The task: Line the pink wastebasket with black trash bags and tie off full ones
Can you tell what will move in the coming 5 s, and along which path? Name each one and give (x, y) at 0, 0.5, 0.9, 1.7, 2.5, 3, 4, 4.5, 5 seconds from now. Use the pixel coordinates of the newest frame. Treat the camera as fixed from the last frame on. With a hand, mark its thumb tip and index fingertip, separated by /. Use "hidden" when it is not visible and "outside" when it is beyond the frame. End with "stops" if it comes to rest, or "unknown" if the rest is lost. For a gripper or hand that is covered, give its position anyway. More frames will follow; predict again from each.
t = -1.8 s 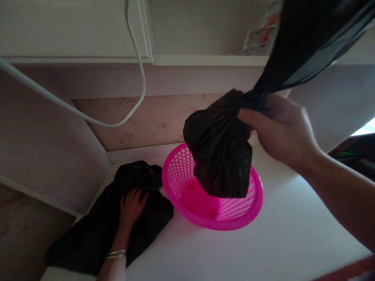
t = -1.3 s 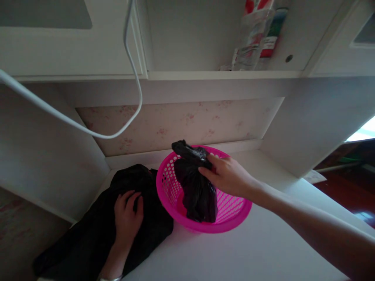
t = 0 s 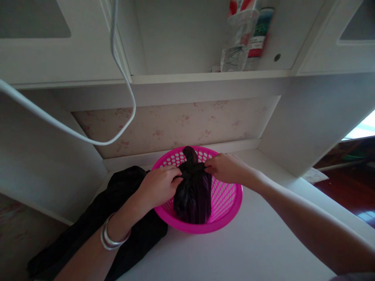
filled black trash bag: (193, 192) (191, 194) (196, 192) (198, 190) (192, 188) (193, 176) (193, 209) (193, 206) (195, 199)
left hand: (180, 178)/(181, 180) (182, 180)/(185, 177) (179, 175)/(181, 176) (174, 176)/(180, 178) (145, 157)/(141, 156) (182, 221)/(207, 214) unknown
right hand: (208, 168)/(209, 174) (196, 174)/(193, 175) (221, 153)/(218, 155) (221, 149)/(219, 152) (229, 155)/(219, 148) (229, 191)/(216, 196) (244, 230)/(248, 241) (249, 209)/(247, 213) (234, 165)/(230, 163)

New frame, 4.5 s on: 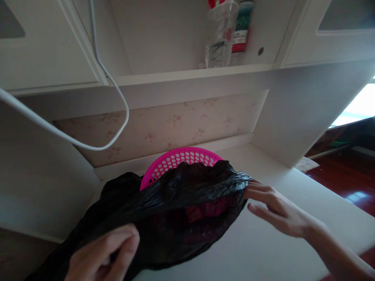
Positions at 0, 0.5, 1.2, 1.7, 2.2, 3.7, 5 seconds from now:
pink plastic wastebasket: (186, 170) (186, 170) (186, 170) (188, 183) (190, 196) stops
filled black trash bag: (187, 211) (190, 202) (189, 198) (189, 199) (190, 200) (188, 194) (188, 196)
left hand: (131, 227)/(131, 223) (139, 181)/(139, 179) (152, 163)/(151, 167) unknown
right hand: (244, 208)/(244, 212) (227, 163)/(224, 161) (213, 147)/(211, 152) unknown

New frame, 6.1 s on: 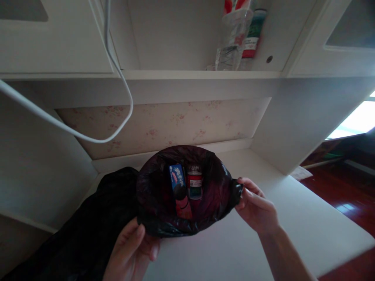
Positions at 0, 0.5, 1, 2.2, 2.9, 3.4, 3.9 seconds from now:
filled black trash bag: (186, 192) (186, 195) (185, 186) (186, 183) (178, 180) (178, 178) (184, 180)
left hand: (145, 227)/(147, 233) (147, 235)/(149, 247) (126, 216)/(126, 206) (148, 194)/(145, 181) (143, 168)/(142, 162) (114, 166)/(110, 163) (122, 173)/(122, 167)
right hand: (243, 190)/(241, 181) (246, 191)/(241, 174) (251, 182)/(241, 158) (224, 174)/(224, 176) (212, 153)/(210, 148) (236, 151)/(231, 147) (230, 155)/(230, 150)

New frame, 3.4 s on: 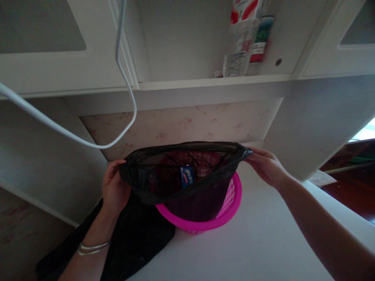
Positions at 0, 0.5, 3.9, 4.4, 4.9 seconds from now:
pink plastic wastebasket: (199, 203) (199, 203) (186, 165) stops
filled black trash bag: (189, 180) (194, 181) hidden (201, 230) (196, 236)
left hand: (130, 167)/(127, 164) (138, 173)/(136, 168) (184, 179)/(185, 171) (193, 246)/(174, 197) (159, 189)/(156, 187)

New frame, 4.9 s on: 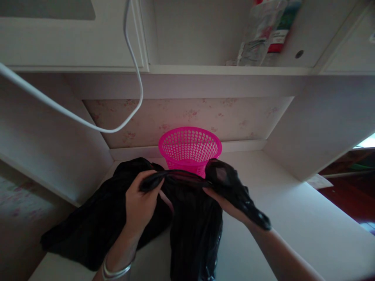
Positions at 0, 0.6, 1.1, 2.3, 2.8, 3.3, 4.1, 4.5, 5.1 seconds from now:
filled black trash bag: (196, 222) (198, 210) (199, 212) (199, 230) (200, 237) (202, 242) (203, 243) (199, 243) (203, 244)
left hand: (162, 177)/(159, 174) (127, 164)/(124, 160) (130, 171)/(137, 168) (166, 188)/(166, 197) (187, 196)/(183, 187) (207, 228)/(201, 229) (199, 215)/(201, 212) (191, 207)/(188, 196) (201, 230)/(210, 217)
right hand: (208, 189)/(207, 183) (268, 169)/(264, 168) (261, 168)/(261, 166) (226, 186)/(221, 195) (209, 204)/(199, 189) (201, 205)/(197, 204) (211, 181)/(207, 182) (201, 216)/(197, 211) (207, 212)/(201, 200)

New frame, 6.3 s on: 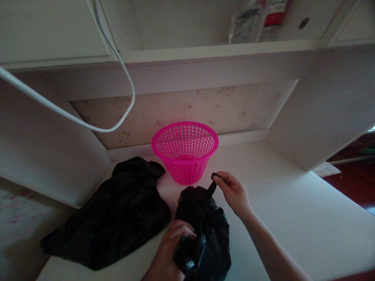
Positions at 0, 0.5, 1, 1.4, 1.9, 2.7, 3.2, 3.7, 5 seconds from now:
pink plastic wastebasket: (185, 151) (185, 151) (185, 151) (185, 151) (185, 151) (185, 151) (185, 151) (185, 151) (193, 179)
filled black trash bag: (203, 234) (198, 236) (195, 244) (214, 234) (243, 214) (278, 190) stops
empty black trash bag: (111, 217) (111, 217) (111, 217) (111, 217) (111, 217) (111, 217) (111, 217) (137, 235) (43, 165)
left hand: (191, 242)/(196, 248) (196, 210)/(201, 210) (187, 217)/(196, 212) (178, 230)/(175, 220) (176, 233)/(178, 233) (127, 222)/(126, 217) (134, 236)/(138, 226) (124, 233)/(133, 238) (120, 151)/(121, 137)
right hand: (213, 177)/(213, 176) (234, 196)/(231, 192) (188, 231)/(182, 206) (225, 215)/(216, 201) unknown

